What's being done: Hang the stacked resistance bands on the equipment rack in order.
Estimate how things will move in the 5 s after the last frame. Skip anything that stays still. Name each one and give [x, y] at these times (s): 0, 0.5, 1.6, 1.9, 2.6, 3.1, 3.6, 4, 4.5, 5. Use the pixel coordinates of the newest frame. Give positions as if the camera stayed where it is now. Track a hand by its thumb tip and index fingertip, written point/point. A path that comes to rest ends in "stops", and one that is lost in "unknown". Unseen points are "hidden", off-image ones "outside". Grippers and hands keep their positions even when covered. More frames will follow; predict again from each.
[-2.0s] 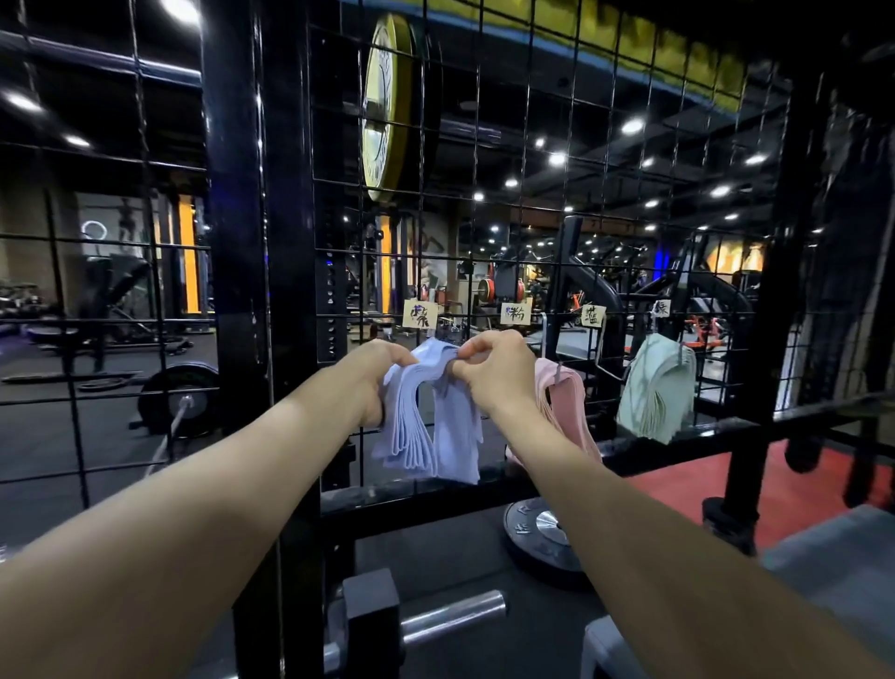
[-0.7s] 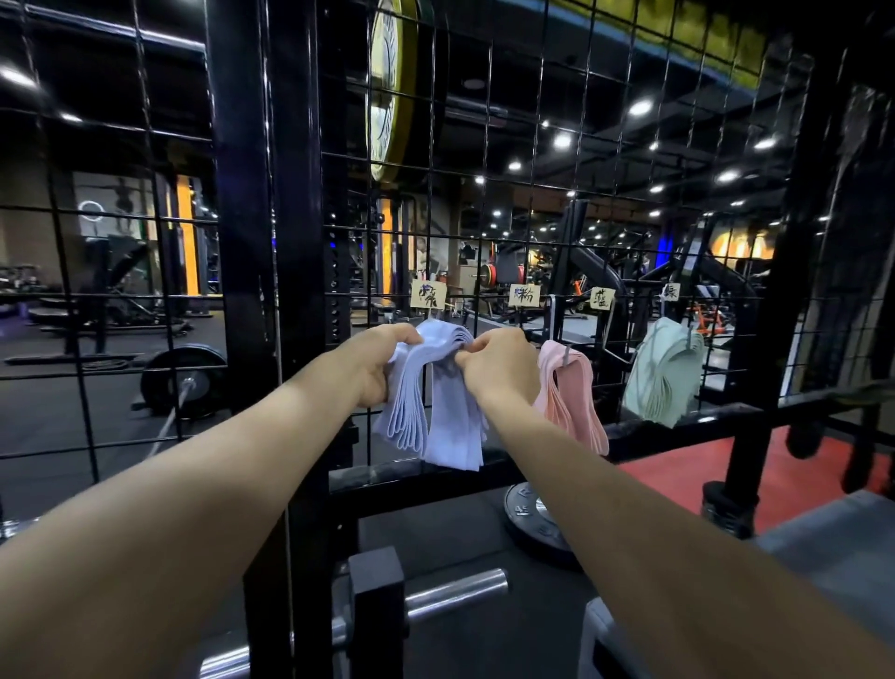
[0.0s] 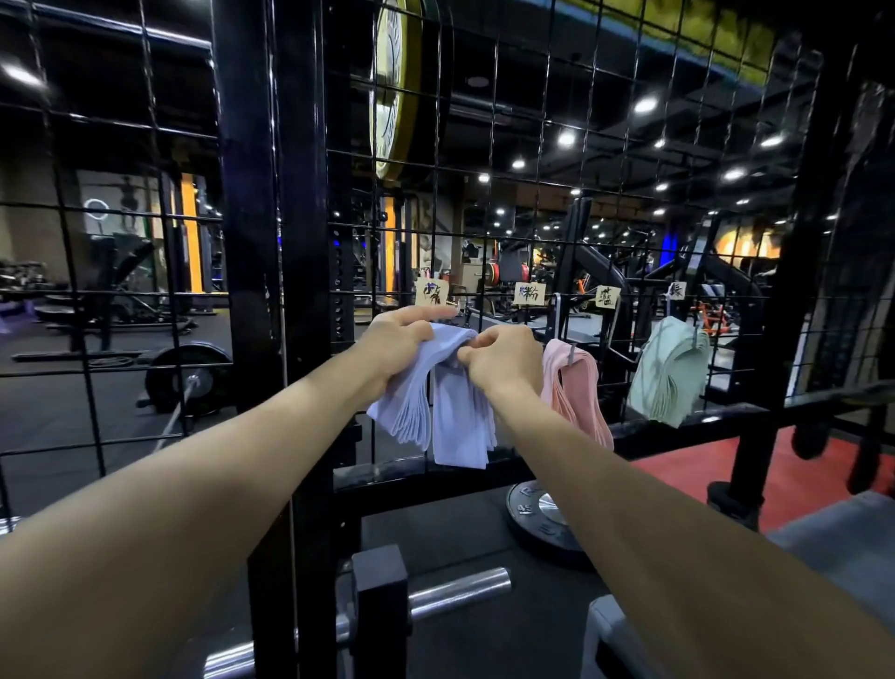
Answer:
bundle of light blue resistance bands: [438, 392] [437, 398] [433, 414] [437, 418] [440, 423] [443, 413] [449, 412] [459, 408] stops
left hand: [427, 335]/[457, 316] [444, 331]/[452, 338] [418, 369]/[449, 354] [422, 344]/[435, 344] [432, 369]/[434, 345] [437, 418]/[419, 379] [441, 444]/[427, 381] [479, 462]/[475, 416] [714, 575]/[706, 533] outside
right hand: [455, 352]/[460, 355] [452, 349]/[457, 350] [454, 346]/[446, 332] [450, 348]/[440, 338] [453, 356]/[451, 357] [458, 410]/[464, 393] [465, 420]/[453, 408] [525, 461]/[531, 432] [776, 582]/[773, 556] outside

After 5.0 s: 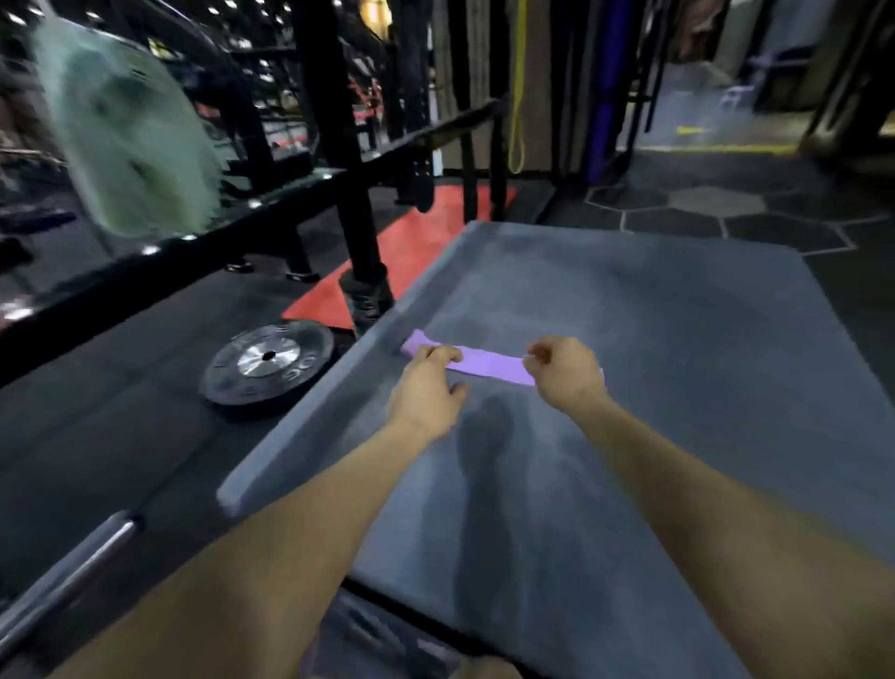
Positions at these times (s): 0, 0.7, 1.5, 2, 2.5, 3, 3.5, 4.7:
purple resistance band: [489, 364] [516, 367] [565, 371] [580, 371] [456, 356] [314, 373] [182, 391] outside
left hand: [458, 385]/[458, 358] [505, 377]/[511, 365] [536, 376]/[555, 353] [553, 374]/[554, 368] [456, 362]/[437, 364] [315, 362]/[308, 363] [217, 305]/[210, 312] [13, 230]/[44, 233]
right hand: [533, 360]/[529, 358] [592, 372]/[602, 379] [638, 350]/[634, 352] [669, 336]/[666, 340] [584, 292]/[592, 302] [465, 334]/[461, 338] [236, 279]/[216, 308] [37, 253]/[38, 167]

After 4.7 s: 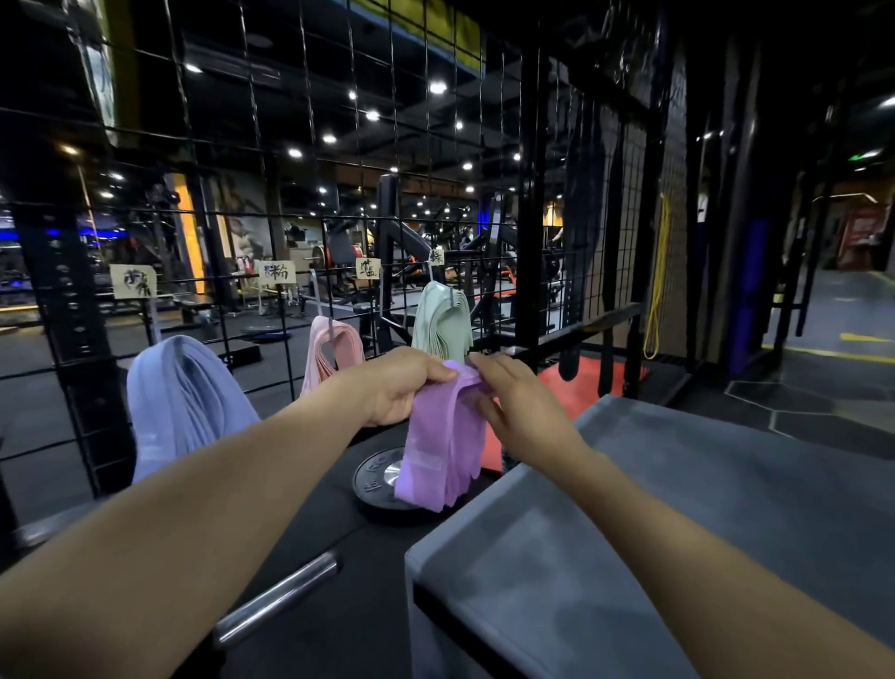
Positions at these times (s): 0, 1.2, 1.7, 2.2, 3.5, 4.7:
purple resistance band: [445, 434] [423, 378] [458, 372] [452, 342] [413, 359] [405, 354]
left hand: [451, 380]/[467, 384] [430, 345]/[434, 351] [446, 343]/[422, 324] [410, 312]/[408, 318] [380, 342]/[387, 340] [400, 378]/[399, 365]
right hand: [475, 393]/[468, 360] [436, 329]/[425, 327] [447, 325]/[440, 330] [452, 306]/[444, 308] [411, 316]/[402, 316] [422, 383]/[404, 375]

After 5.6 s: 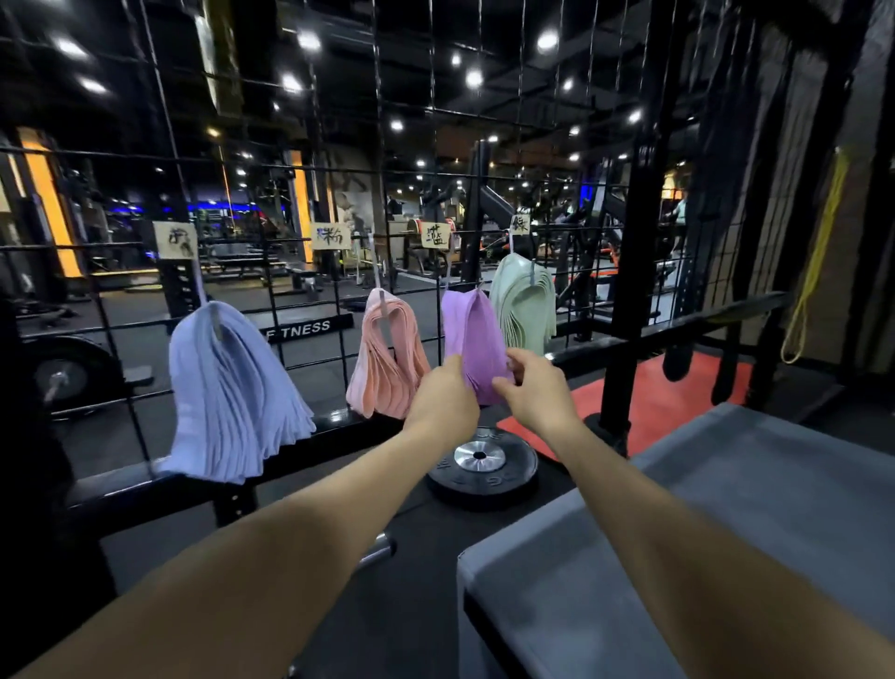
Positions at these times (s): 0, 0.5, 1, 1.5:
left hand: [462, 390]/[461, 362] [375, 362]/[356, 355] [374, 356]/[364, 350] [377, 378]/[376, 353]
right hand: [495, 380]/[501, 353] [409, 368]/[433, 347] [428, 387]/[418, 370] [422, 389]/[410, 384]

